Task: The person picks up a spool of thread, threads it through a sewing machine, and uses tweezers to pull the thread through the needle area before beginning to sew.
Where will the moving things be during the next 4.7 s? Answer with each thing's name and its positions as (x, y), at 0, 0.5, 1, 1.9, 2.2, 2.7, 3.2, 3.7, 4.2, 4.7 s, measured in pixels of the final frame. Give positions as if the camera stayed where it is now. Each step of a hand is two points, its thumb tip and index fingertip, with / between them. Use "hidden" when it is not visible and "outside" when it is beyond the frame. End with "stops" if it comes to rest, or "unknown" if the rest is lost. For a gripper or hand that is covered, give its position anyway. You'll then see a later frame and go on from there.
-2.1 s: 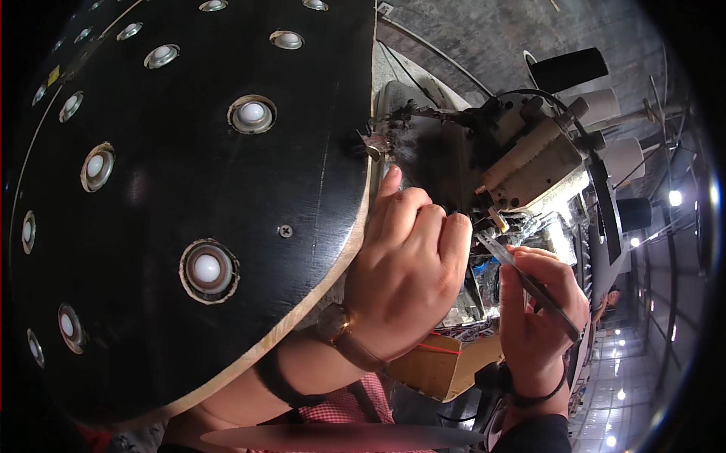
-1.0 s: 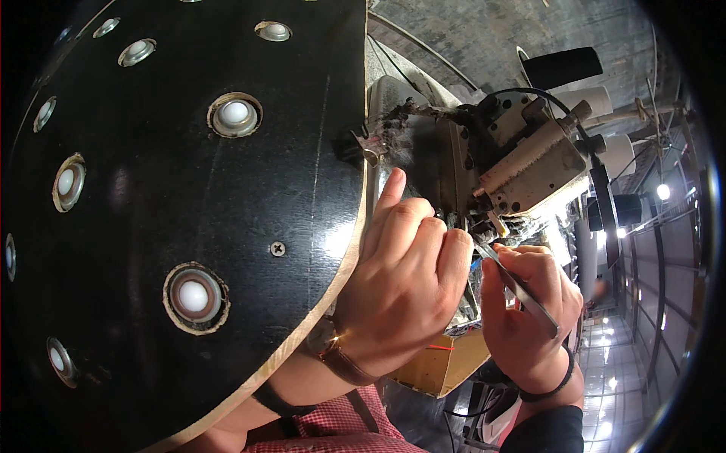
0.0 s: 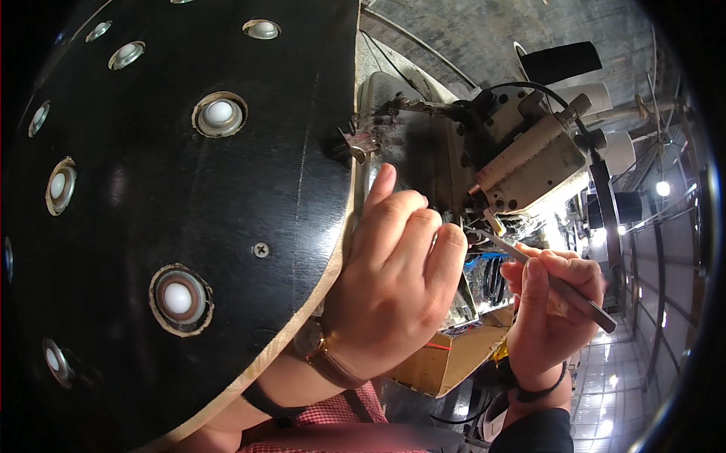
metal tweezers: (548, 280) (538, 290) (515, 308) (484, 290) (480, 292) (479, 287) (543, 347) (508, 418) (512, 417) (511, 413)
thin sewing thread: hidden hidden (470, 233) (449, 213) (444, 223) (476, 268) (468, 393) (491, 387) (496, 396) (492, 394)
left hand: (442, 249)/(446, 232) (435, 246)/(457, 230) (455, 215)/(459, 218) (438, 195)/(439, 205) (432, 188)/(429, 194) (423, 349)/(437, 344) (445, 435)/(456, 434) (451, 431)/(465, 420) (439, 449)/(434, 423) (468, 426)/(460, 422)
right hand: (527, 268)/(539, 262) (523, 288)/(546, 278) (502, 307)/(517, 299) (472, 275)/(489, 273) (467, 275)/(487, 273) (465, 276)/(485, 271) (547, 353)/(548, 338) (487, 434)/(517, 419) (498, 429)/(516, 420) (495, 426)/(519, 413)

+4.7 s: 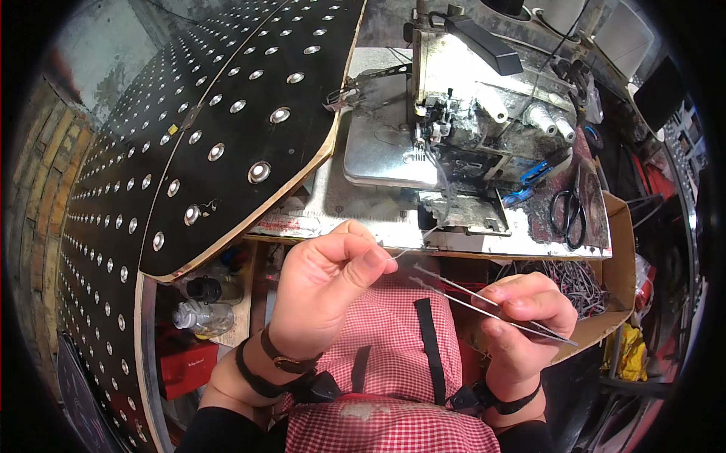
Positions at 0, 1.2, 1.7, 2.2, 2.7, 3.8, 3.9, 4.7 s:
metal tweezers: (495, 308) (502, 253) (470, 202) (457, 197) (458, 193) (456, 191) (456, 190) (464, 203)
thin sewing thread: (424, 240) (445, 186) (445, 168) (427, 149) (424, 142) hidden hidden (425, 148)
left hand: (380, 254)/(394, 267) (384, 165)/(377, 112) (358, 145)/(364, 125) (404, 148)/(400, 138) (372, 145)/(371, 133) (407, 135)/(406, 101) (407, 135)/(405, 102) (406, 142)/(411, 106)
right hand: (474, 325)/(506, 311) (476, 256)/(499, 251) (457, 206)/(474, 203) (438, 192)/(452, 189) (441, 188)/(453, 187) (434, 180)/(447, 181) (434, 179)/(447, 180) (443, 199)/(462, 194)

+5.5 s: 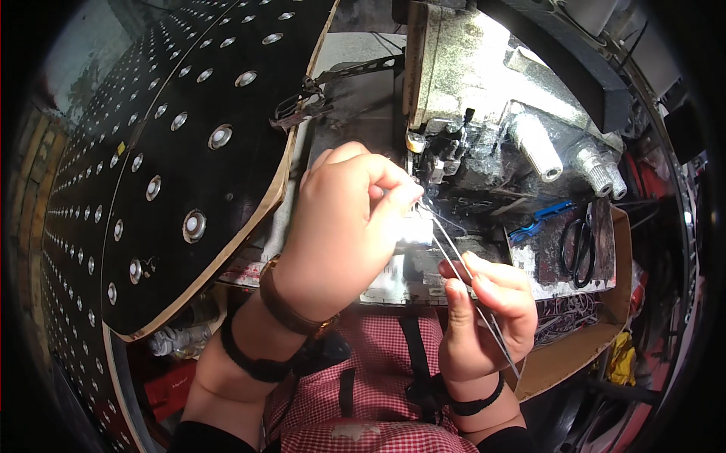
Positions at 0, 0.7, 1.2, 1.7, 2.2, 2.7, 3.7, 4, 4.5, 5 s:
metal tweezers: (474, 294) (480, 299) (466, 266) (464, 260) (461, 257) (492, 266) (473, 291) (487, 302) (493, 325) (487, 316)
thin sewing thread: (431, 213) (425, 212) (427, 185) (415, 177) (404, 169) (393, 162) (393, 166) (389, 163) (383, 159) (377, 155)
left hand: (403, 193)/(400, 192) (397, 187)/(393, 200) (392, 159)/(386, 117) (397, 159)/(391, 118) (394, 162)/(392, 117) (362, 156)/(377, 132) (376, 153)/(382, 145) (392, 165)/(388, 157) (395, 165)/(389, 161) (376, 152)/(369, 153)
right hand: (443, 287)/(472, 287) (448, 293)/(478, 297) (436, 251)/(455, 259) (434, 245)/(452, 251) (431, 239)/(450, 247) (469, 260)/(498, 259) (443, 270)/(460, 271) (470, 286)/(481, 283) (480, 308)/(493, 308) (471, 290)/(479, 291)

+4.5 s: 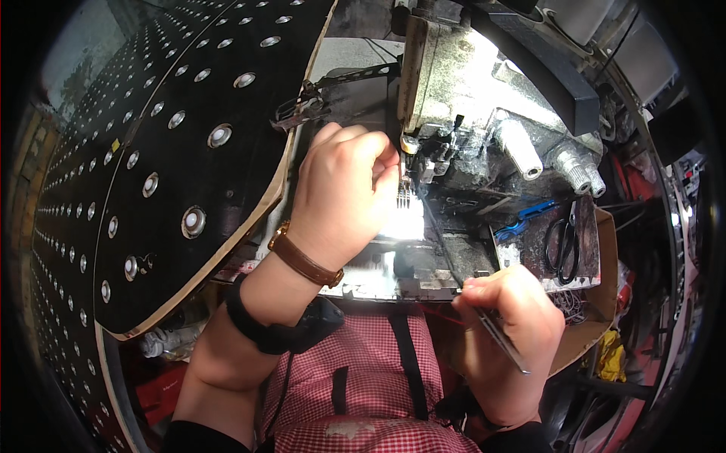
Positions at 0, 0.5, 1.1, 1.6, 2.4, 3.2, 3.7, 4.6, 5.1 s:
metal tweezers: (482, 314) (476, 305) (445, 271) (457, 290) (485, 255) (474, 270) (475, 273) (506, 306) (518, 323)
thin sewing thread: (375, 160) (370, 157) (315, 160) (305, 155) (332, 175) (335, 168) (279, 154) (355, 166) (344, 164)
left hand: (387, 166)/(381, 162) (369, 154)/(362, 155) (251, 157)/(236, 164) (210, 154)/(195, 165) (278, 178)/(268, 178) (279, 175)/(271, 176) (147, 152)/(139, 157) (341, 166)/(334, 163) (330, 173)/(322, 172)
right hand: (469, 299)/(481, 298) (461, 281)/(468, 281) (431, 247)/(434, 245) (437, 272)/(444, 266) (453, 242)/(466, 232) (446, 254)/(455, 253) (445, 259)/(463, 251) (480, 295)/(505, 290) (491, 309)/(510, 295)

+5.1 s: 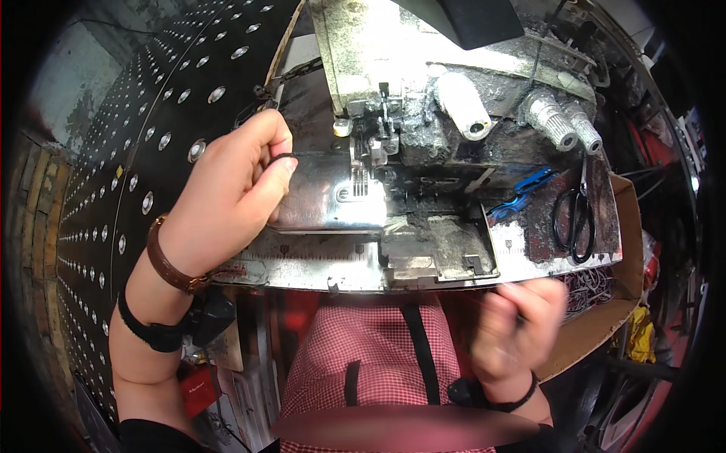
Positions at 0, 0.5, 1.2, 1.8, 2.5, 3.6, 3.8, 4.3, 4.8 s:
metal tweezers: (516, 314) (468, 310) (470, 234) (466, 238) (484, 232) (451, 216) (470, 219) (463, 221) (448, 219)
thin sewing thread: (301, 155) (305, 159) (304, 149) (302, 151) (307, 151) (314, 149) (312, 151) (318, 148) (319, 149)
right hand: (485, 298)/(505, 281) (466, 290)/(475, 290) (462, 233)/(458, 210) (456, 230)/(449, 209) (477, 226)/(469, 217) (431, 203)/(427, 206) (466, 206)/(462, 214) (453, 211)/(451, 216) (445, 203)/(439, 210)

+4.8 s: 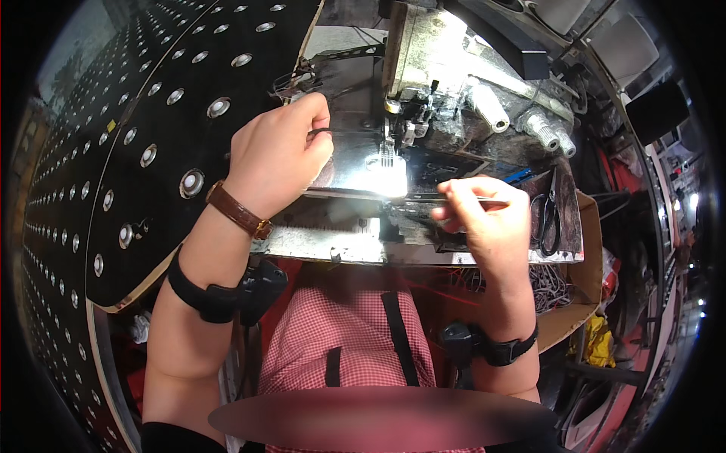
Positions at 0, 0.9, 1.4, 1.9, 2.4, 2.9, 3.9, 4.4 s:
metal tweezers: (448, 200) (428, 197) (380, 263) (420, 286) (472, 238) (481, 236) (502, 216) (541, 244)
thin sewing thread: (334, 130) (345, 133) (341, 130) (332, 126) (328, 113) (254, 85) (336, 116) (336, 116)
hinged metal sewing machine cover: (417, 226) (417, 226) (417, 226) (417, 226) (417, 226) (417, 226) (417, 226) (456, 183)
left hand: (321, 136)/(314, 133) (325, 137)/(319, 133) (324, 136)/(314, 132) (324, 134)/(313, 130) (315, 118)/(306, 117) (231, 91)/(225, 80) (416, 309)/(419, 256) (446, 245)/(448, 180)
right hand: (447, 187)/(440, 194) (419, 190)/(417, 195) (374, 265)/(381, 258) (405, 275)/(407, 260) (464, 235)/(465, 225) (471, 236)/(467, 230) (525, 216)/(503, 210) (569, 253)/(551, 244)

